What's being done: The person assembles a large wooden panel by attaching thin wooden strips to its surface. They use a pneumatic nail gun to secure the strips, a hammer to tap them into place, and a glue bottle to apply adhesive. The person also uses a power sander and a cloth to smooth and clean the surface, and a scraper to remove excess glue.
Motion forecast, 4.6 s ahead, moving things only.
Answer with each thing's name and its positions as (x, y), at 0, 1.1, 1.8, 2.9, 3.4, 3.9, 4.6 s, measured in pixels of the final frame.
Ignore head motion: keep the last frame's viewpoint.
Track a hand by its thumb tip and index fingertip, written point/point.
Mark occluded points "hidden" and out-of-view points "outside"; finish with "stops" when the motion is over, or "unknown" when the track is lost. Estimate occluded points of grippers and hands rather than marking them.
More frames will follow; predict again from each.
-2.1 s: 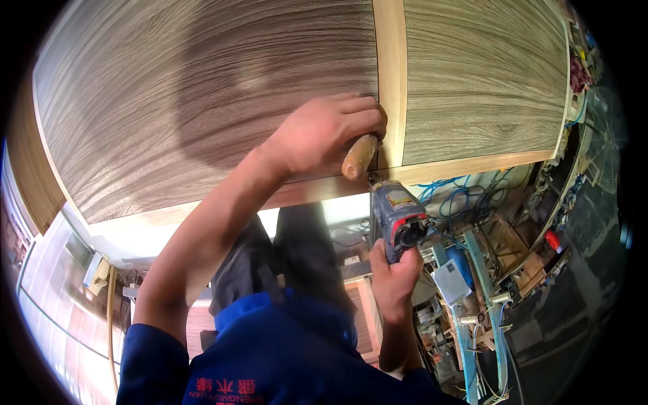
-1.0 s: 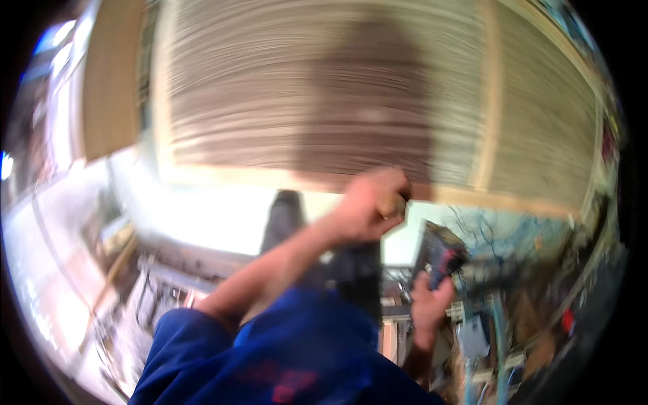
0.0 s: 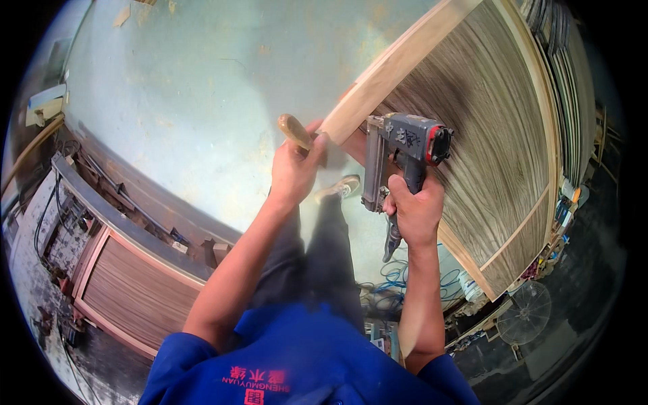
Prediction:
grey and red pneumatic nail gun: (405, 150) (410, 165) (409, 178) (455, 259) (458, 259) (460, 263) (485, 266)
wooden-handled scraper: (301, 137) (303, 137) (297, 139) (438, 211) (451, 206) (453, 208) (467, 182)
left hand: (326, 137)/(319, 124) (328, 140)/(322, 126) (322, 140)/(319, 127) (433, 210)/(433, 206) (439, 214)/(440, 207) (439, 212)/(442, 207) (467, 177)/(478, 178)
right hand: (393, 177)/(395, 180) (397, 195)/(401, 191) (394, 208)/(398, 202) (442, 272)/(443, 267) (445, 271)/(445, 268) (445, 274)/(446, 268) (476, 277)/(476, 272)

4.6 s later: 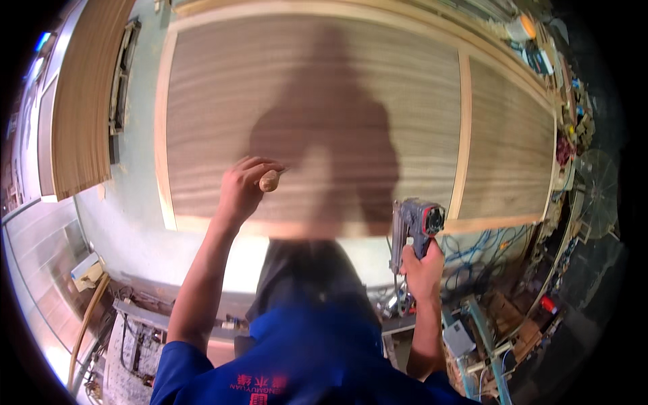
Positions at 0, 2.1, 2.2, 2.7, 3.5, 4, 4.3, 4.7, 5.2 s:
grey and red pneumatic nail gun: (417, 224) (382, 28) (383, 28) (389, 105) (501, 189) (489, 146) (486, 149) (492, 149) (478, 136)
wooden-handled scraper: (270, 180) (345, 51) (344, 51) (281, 23) (398, 170) (390, 171) (399, 174) (405, 177) (417, 172)
left hand: (271, 174)/(281, 165) (310, 20)/(307, 14) (311, 19)/(307, 14) (290, 26)/(289, 24) (447, 163)/(435, 166) (442, 162)/(433, 162) (447, 163)/(438, 164) (450, 165)/(444, 166) (451, 166)/(447, 165)
right hand: (407, 246)/(410, 238) (370, 44)/(373, 41) (373, 44)/(374, 41) (385, 123)/(388, 121) (498, 206)/(497, 201) (489, 167)/(486, 164) (488, 171)/(484, 165) (491, 168)/(488, 163) (487, 159)/(483, 154)

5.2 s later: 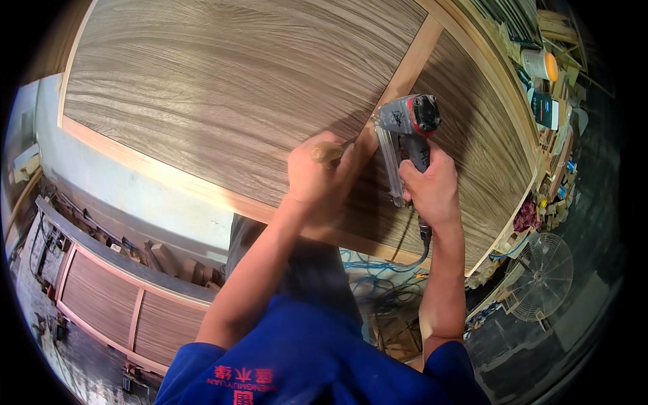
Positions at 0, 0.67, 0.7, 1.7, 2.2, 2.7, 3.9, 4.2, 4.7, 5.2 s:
grey and red pneumatic nail gun: (406, 124) (402, 255) (401, 260) (498, 264) hidden hidden hidden hidden hidden hidden
wooden-handled scraper: (328, 152) (301, 140) (303, 148) (528, 196) (528, 196) hidden hidden hidden hidden hidden
dark red cloth: (525, 216) (525, 216) (525, 216) (525, 216) (525, 216) (543, 210) stops
small white glue bottle: hidden hidden hidden (528, 92) (528, 92) (528, 92) (556, 48) (524, 96) (409, 115) (414, 117)
left hand: (349, 151)/(344, 147) (338, 173)/(334, 168) (337, 181)/(334, 176) (499, 219)/(496, 212) (525, 190)/(534, 181) (482, 132)/(490, 111) (506, 99)/(496, 81) (504, 121)/(503, 102) (361, 184)/(344, 163) (364, 183)/(345, 163)
right hand: (404, 161)/(403, 153) (397, 280)/(398, 271) (394, 284)/(395, 276) (491, 270)/(498, 270) (525, 237)/(529, 236) (544, 210)/(547, 205) (560, 53)/(560, 51) (530, 97)/(532, 94) (413, 116)/(413, 103) (412, 117)/(409, 105)

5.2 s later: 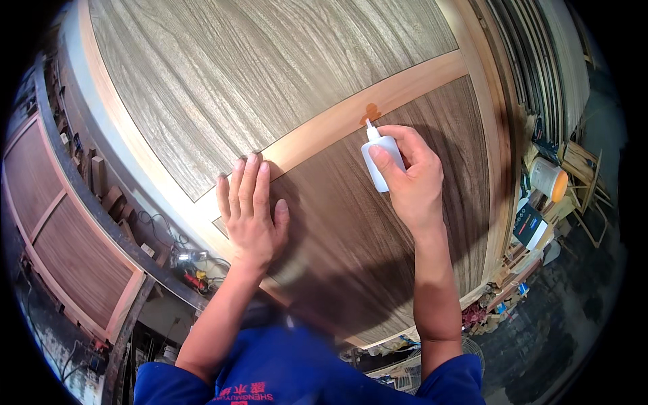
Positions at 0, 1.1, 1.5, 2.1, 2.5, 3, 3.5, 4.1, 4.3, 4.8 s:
small white glue bottle: (383, 160) (391, 155) (394, 152) (412, 140) (403, 143) (404, 139) (408, 146) (386, 160) (387, 161) (368, 169)
right hand: (373, 149)/(378, 135) (389, 140)/(393, 127) (398, 135)/(402, 122) (419, 120)/(422, 111) (421, 120)/(422, 112) (420, 117)/(424, 108) (417, 124)/(420, 114) (391, 144)/(394, 129) (386, 147)/(388, 133) (355, 163)/(358, 147)

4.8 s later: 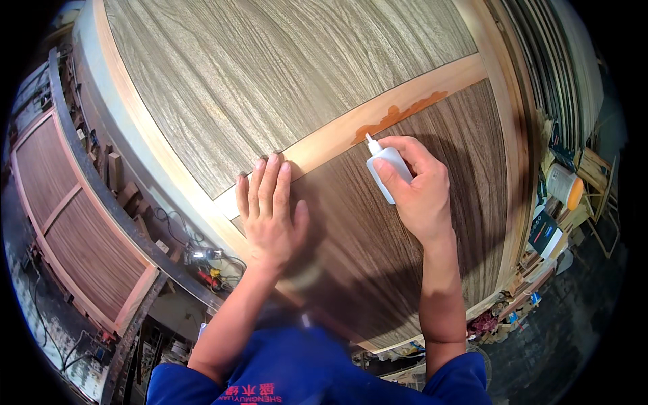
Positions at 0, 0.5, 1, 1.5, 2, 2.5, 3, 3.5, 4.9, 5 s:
small white glue bottle: (389, 172) (444, 212) (587, 214) (567, 136) hidden hidden hidden hidden hidden hidden
round pneumatic sander: hidden hidden hidden hidden hidden (475, 334) (468, 342) (437, 357) (382, 347) (407, 351)
left hand: (298, 200)/(284, 162) (338, 206)/(340, 169) (478, 211)/(499, 186) (471, 214)/(493, 187) (492, 212)/(503, 180) (460, 234)/(479, 217) (450, 298)/(468, 287) (413, 297)/(434, 291) (262, 120)/(264, 82) (260, 116)/(263, 78)
right hand: (378, 165)/(381, 148) (435, 222)/(454, 191) (589, 212)/(591, 213) (569, 136)/(569, 138) (574, 225)/(574, 227) (432, 347)/(432, 348) (466, 334)/(470, 340) (437, 352)/(439, 342) (366, 334)/(393, 329) (393, 340)/(411, 339)

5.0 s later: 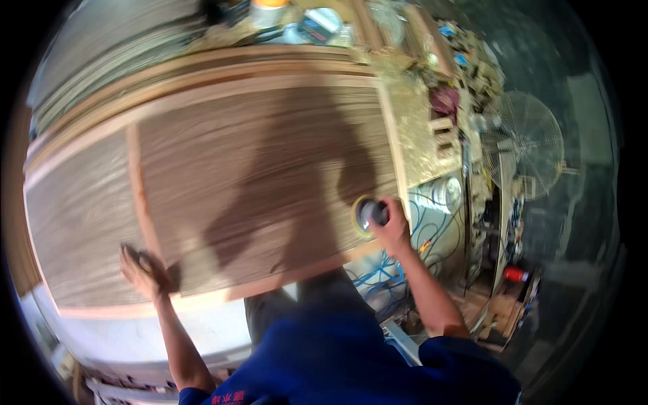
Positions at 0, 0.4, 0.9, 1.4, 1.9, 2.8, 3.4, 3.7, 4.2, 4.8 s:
dark red cloth: (443, 102) (443, 102) (435, 98) (229, 191) (133, 181) (126, 214) (129, 207) (146, 274) (145, 254) (161, 308)
round pneumatic sander: (371, 214) (422, 140) (419, 136) (419, 136) (415, 136) (435, 146) (319, 176) (259, 220) (173, 182) (132, 176)
left hand: (143, 256)/(127, 246) (278, 184)/(269, 161) (322, 163)/(316, 141) (248, 219)/(243, 205) (148, 154)/(138, 154) (154, 188)/(143, 180) (153, 166)/(151, 166) (182, 267)/(176, 260) (170, 224)/(160, 218) (198, 321)/(187, 317)
right hand: (369, 221)/(381, 200) (413, 145)/(424, 138) (442, 93)/(441, 89) (285, 220)/(278, 196) (405, 147)/(407, 137) (437, 153)/(443, 136) (329, 181)/(335, 150) (270, 227)/(271, 188) (186, 182)/(174, 155) (146, 181)/(131, 158)

